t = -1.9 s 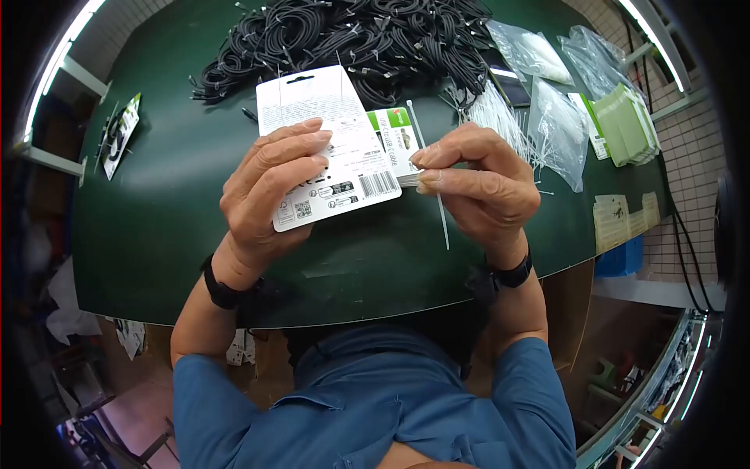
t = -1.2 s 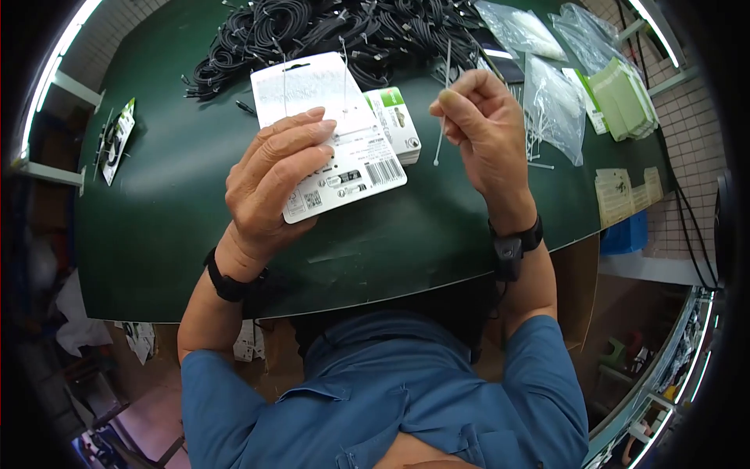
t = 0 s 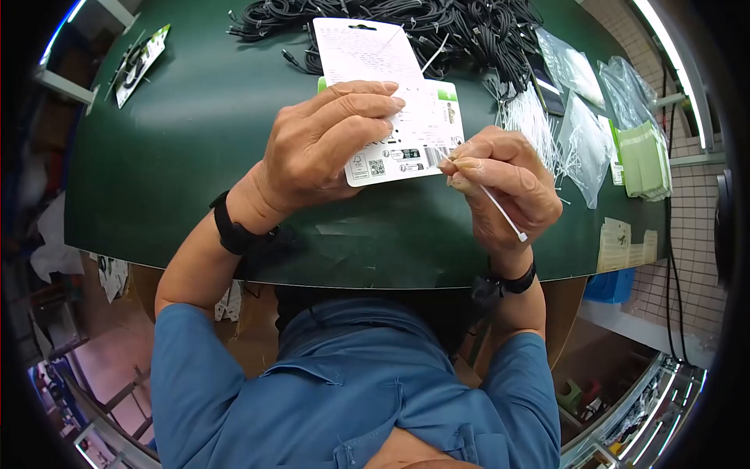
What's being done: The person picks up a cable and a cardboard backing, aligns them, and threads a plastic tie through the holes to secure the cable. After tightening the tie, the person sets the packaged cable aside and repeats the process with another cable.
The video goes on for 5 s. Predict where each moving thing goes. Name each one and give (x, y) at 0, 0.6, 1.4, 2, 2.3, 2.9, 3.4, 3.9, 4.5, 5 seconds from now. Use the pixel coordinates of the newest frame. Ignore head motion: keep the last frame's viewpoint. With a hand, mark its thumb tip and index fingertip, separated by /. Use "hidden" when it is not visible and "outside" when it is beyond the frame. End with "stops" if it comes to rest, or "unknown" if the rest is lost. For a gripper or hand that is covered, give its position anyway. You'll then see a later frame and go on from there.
green and white backing card: (377, 100) (379, 102) (384, 100) (374, 106) (377, 113) (417, 149) (467, 275) (406, 189) (381, 185) (397, 153)
coiled black cable: hidden hidden hidden hidden hidden hidden hidden (411, 201) (378, 185) (398, 167)
white zip tie: (483, 191) (471, 190) (448, 201) (443, 201) (436, 194) (470, 184) (524, 311) (410, 83) (377, 165) (407, 143)
left hand: (396, 148)/(383, 128) (402, 156)/(384, 134) (402, 166)/(390, 155) (397, 171)/(380, 172) (399, 175)/(387, 173) (405, 189)/(412, 190) (436, 311)/(427, 309) (402, 129)/(400, 105) (389, 120)/(383, 109) (396, 149)/(399, 113)
right hand: (442, 180)/(457, 163) (434, 182)/(445, 168) (417, 192)/(427, 175) (409, 194)/(416, 177) (411, 182)/(414, 166) (436, 193)/(443, 174) (483, 307)/(488, 293) (504, 129)/(500, 114) (394, 173)/(384, 164) (414, 150)/(421, 147)

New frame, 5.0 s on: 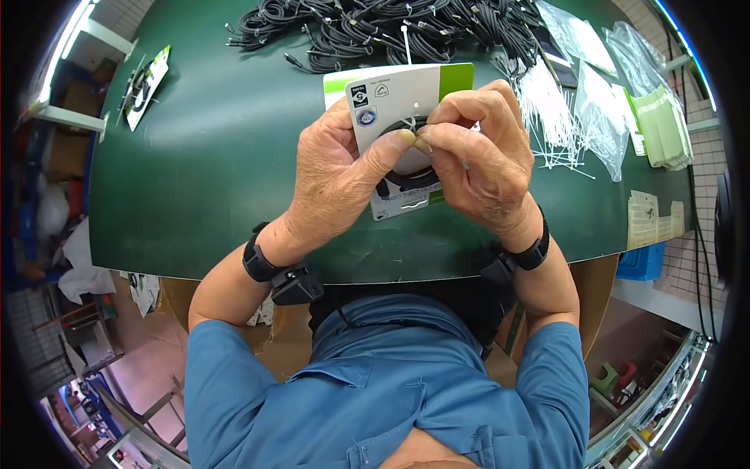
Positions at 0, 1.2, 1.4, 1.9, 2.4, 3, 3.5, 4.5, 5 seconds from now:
green and white backing card: (408, 141) (396, 138) (402, 144) (416, 166) (412, 163) stops
coiled black cable: (410, 155) (402, 141) (408, 150) (418, 170) (416, 166) (414, 165) (413, 165) (413, 166) (413, 174)
white zip tie: (416, 129) (407, 148) (424, 171) (424, 135) (428, 128) (424, 148) stops
left hand: (406, 136)/(405, 100) (387, 114)/(388, 87) (392, 120)/(392, 95) (409, 142)/(411, 110) (407, 138)/(408, 107) (406, 137)/(406, 103) (408, 140)/(406, 103) (408, 141)/(405, 105) (411, 153)/(406, 115)
right hand: (425, 136)/(430, 131) (422, 198)/(431, 193) (414, 168)/(425, 164) (428, 140)/(439, 125) (429, 129)/(426, 113) (431, 152)/(426, 145) (435, 156)/(426, 143) (431, 148)/(436, 137) (435, 126)/(432, 122)

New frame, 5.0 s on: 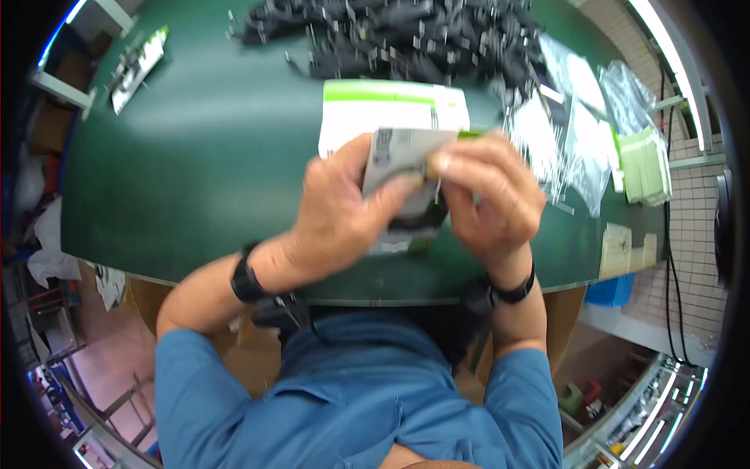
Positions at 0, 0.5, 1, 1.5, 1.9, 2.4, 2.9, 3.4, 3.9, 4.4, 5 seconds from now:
green and white backing card: (410, 190) (438, 223) (449, 212) (493, 234) (497, 237) (499, 251) (488, 254) (438, 232) (413, 220) (477, 197) (376, 161)
coiled black cable: (412, 202) (414, 211) (416, 207) (432, 224) (433, 225) (431, 235) (420, 235) (407, 206) (402, 188) (438, 164) (382, 125)
white zip tie: (434, 183) (436, 186) (436, 183) (436, 203) (445, 210) (436, 206) (424, 202) (428, 177) (432, 150) (436, 121) (398, 103)
left hand: (413, 180)/(412, 141) (417, 187)/(419, 146) (417, 182)/(417, 142) (422, 201)/(427, 147) (425, 207)/(430, 153) (427, 214)/(434, 160) (426, 211)/(429, 158) (421, 166)/(411, 131) (400, 145)/(396, 118) (425, 159)/(422, 123) (361, 121)/(361, 105)
right hand: (443, 158)/(447, 156) (445, 174)/(447, 167) (448, 175)/(450, 164) (458, 165)/(441, 160) (468, 185)/(449, 174) (440, 156)/(451, 161) (428, 152)/(457, 159) (489, 119)/(491, 117) (417, 171)/(405, 140) (464, 137)/(444, 112) (486, 136)/(466, 133)

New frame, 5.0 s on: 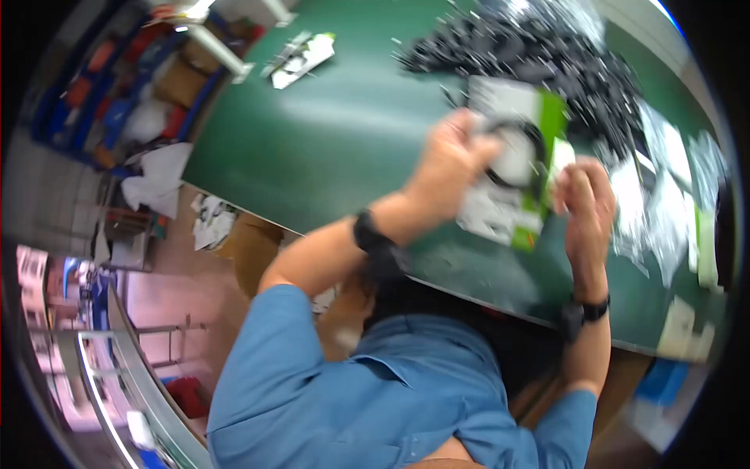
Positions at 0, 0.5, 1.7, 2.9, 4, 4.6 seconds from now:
green and white backing card: (510, 162) (491, 164) (334, 53) (332, 65) stops
coiled black cable: (512, 152) (494, 151) (328, 46) (328, 60) stops
white zip tie: (523, 140) (503, 126) hidden hidden hidden hidden
stack of backing cards: (562, 158) (562, 158) (524, 165) (528, 140) (536, 138) (536, 138)
left hand: (499, 147)/(499, 137) (492, 143)/(495, 131) (320, 26)/(320, 38) (496, 150)/(494, 88) (549, 84)/(536, 63) (584, 99)/(606, 92)
right hand: (577, 175)/(565, 172) (554, 187)/(564, 172) (543, 190)/(547, 172) (544, 176)/(539, 137) (538, 180)/(544, 133) (624, 156)/(609, 134)

